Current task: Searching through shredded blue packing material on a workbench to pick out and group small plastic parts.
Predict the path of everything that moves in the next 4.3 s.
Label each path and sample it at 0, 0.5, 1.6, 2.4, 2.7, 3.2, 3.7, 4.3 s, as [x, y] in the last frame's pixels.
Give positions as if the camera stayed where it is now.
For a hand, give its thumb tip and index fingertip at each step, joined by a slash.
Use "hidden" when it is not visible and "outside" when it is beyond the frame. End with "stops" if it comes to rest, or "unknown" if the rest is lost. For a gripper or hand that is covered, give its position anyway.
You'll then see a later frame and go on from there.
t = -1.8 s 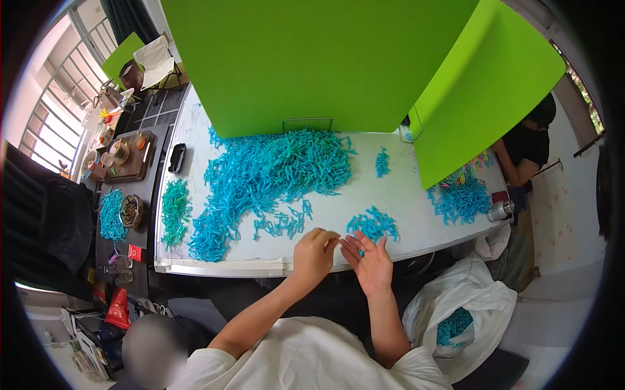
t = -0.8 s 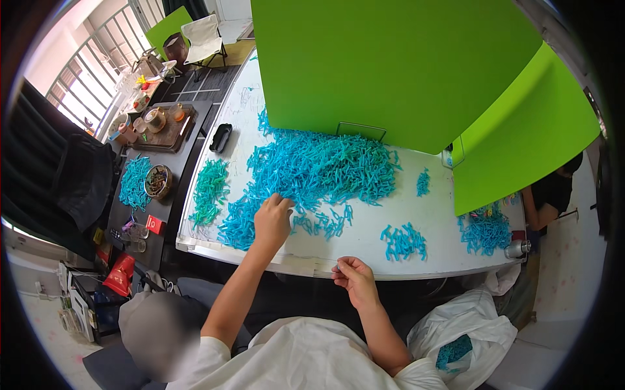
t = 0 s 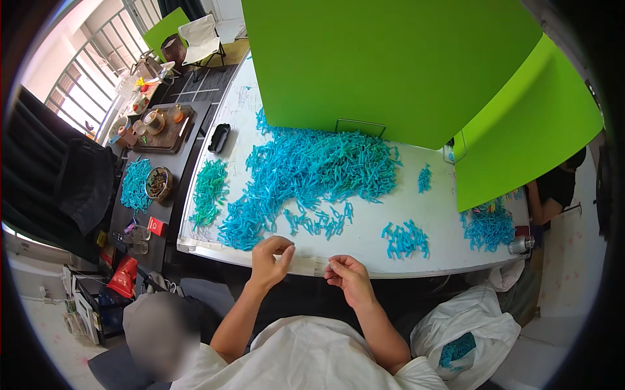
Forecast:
small teal plastic clip: [291, 245] [314, 257] [318, 262] [298, 239] [310, 253] [325, 262] [308, 261] [210, 221]
left hand: [291, 251]/[292, 247] [313, 262]/[314, 253] [318, 265]/[316, 266] [295, 239]/[292, 239] [305, 252]/[308, 258] [320, 264]/[321, 258] [310, 260]/[310, 259] [211, 224]/[208, 221]
right hand: [335, 262]/[331, 261] [322, 267]/[320, 263] [322, 266]/[322, 265] [393, 250]/[396, 239] [329, 263]/[329, 252] [331, 260]/[329, 262] [337, 259]/[331, 262] [339, 264]/[339, 263]

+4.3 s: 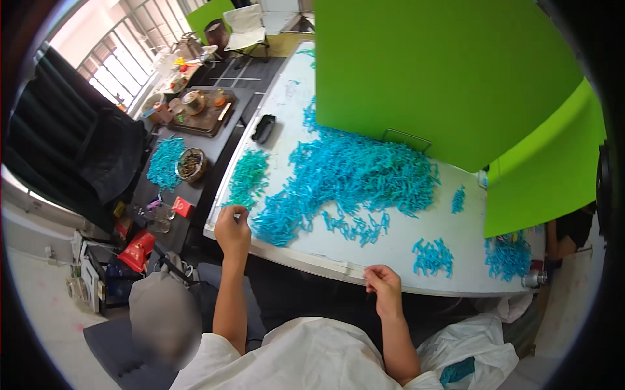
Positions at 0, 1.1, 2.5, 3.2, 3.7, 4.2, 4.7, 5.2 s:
handful of blue plastic clips: hidden hidden [357, 264] [380, 231] [365, 203] [387, 221] [387, 248] hidden
left hand: [244, 214]/[242, 211] [318, 221]/[325, 217] [348, 251]/[354, 243] [333, 237]/[335, 234] [323, 245]/[327, 241] [319, 245]/[321, 241] [335, 224]/[334, 222] [325, 237]/[325, 234]
right hand: [369, 272]/[368, 271] [370, 275]/[368, 274] [366, 248]/[353, 249] [372, 226]/[374, 222] [362, 202]/[364, 199] [378, 220]/[378, 218] [389, 236]/[385, 237] [381, 251]/[379, 251]

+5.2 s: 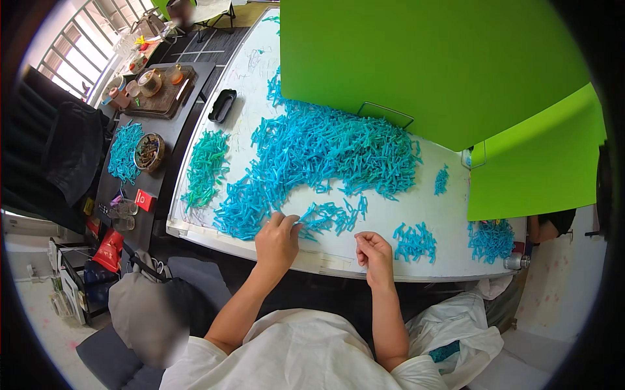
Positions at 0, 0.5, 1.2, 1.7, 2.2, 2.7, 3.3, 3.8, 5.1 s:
small turquoise plastic clip: [298, 223] [299, 238] [316, 259] [262, 239] hidden hidden hidden hidden hidden
handful of blue plastic clips: hidden hidden hidden [350, 246] [352, 256] [353, 259] [338, 226] [296, 185] [347, 224]
left hand: [297, 226]/[297, 222] [295, 241]/[297, 237] [310, 260]/[309, 258] [258, 244]/[256, 242] [195, 196]/[190, 191] [214, 196]/[198, 191] [282, 239]/[281, 239] [296, 240]/[295, 239] [299, 213]/[303, 208]
right hand: [360, 239]/[357, 239] [332, 212]/[336, 208] [323, 262]/[326, 259] [348, 233]/[341, 226] [358, 245]/[351, 241] [358, 249]/[352, 247] [326, 224]/[328, 221] [295, 188]/[294, 177] [330, 218]/[331, 220]

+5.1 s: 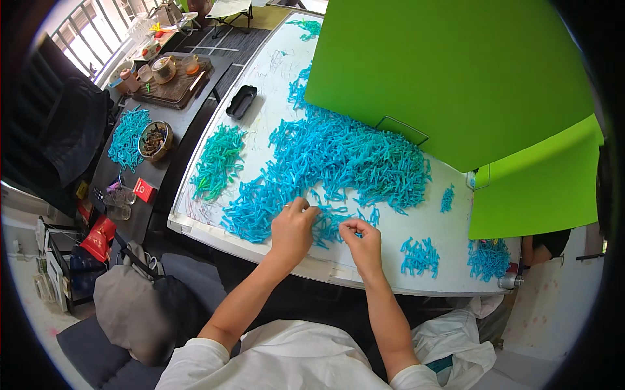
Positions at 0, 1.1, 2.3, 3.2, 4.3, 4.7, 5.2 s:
handful of blue plastic clips: [357, 234] [323, 257] [335, 262] [330, 257] [340, 264] stops
left hand: [310, 219]/[315, 215] [320, 250]/[322, 244] [316, 214]/[318, 215] [320, 243]/[321, 241] [319, 214]/[316, 212] [327, 184]/[330, 178] [328, 181]/[328, 179]
right hand: [341, 227]/[342, 229] [330, 241]/[318, 242] [342, 246]/[329, 251] [340, 242]/[328, 243] [345, 246]/[341, 257] stops

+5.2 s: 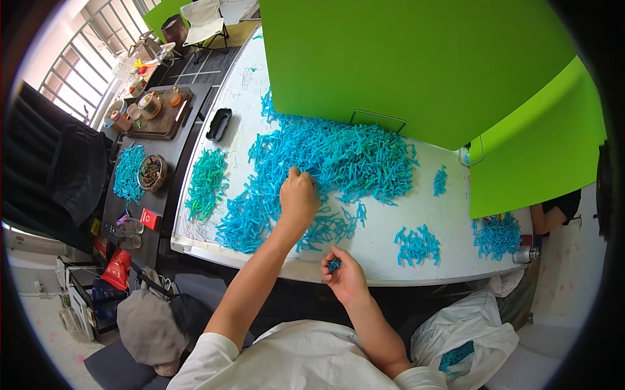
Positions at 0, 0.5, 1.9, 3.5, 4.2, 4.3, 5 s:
handful of blue plastic clips: [334, 264] [333, 266] [337, 271] stops
left hand: [312, 185]/[311, 183] [312, 187]/[313, 183] [211, 214]/[207, 207] [299, 213]/[301, 208] [302, 201]/[303, 193] [303, 206]/[305, 198] [296, 217]/[298, 213]
right hand: [337, 248]/[334, 259] [335, 250]/[332, 261] [339, 255]/[335, 264] stops

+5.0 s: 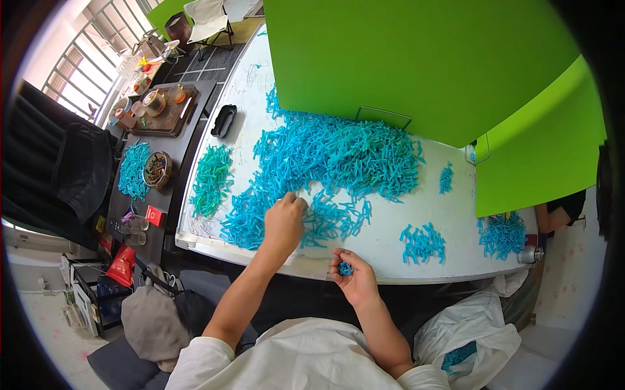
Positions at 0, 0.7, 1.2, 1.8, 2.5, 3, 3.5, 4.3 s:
handful of blue plastic clips: [346, 268] [348, 264] [346, 266] [346, 267] [345, 268] [345, 269] [345, 268] [327, 265]
left hand: [302, 213]/[304, 209] [292, 212]/[287, 199] [283, 207]/[281, 197] [278, 209]/[280, 199] [289, 234]/[290, 232] [283, 223]/[290, 212] [286, 210]/[288, 205] [306, 243]/[307, 238]

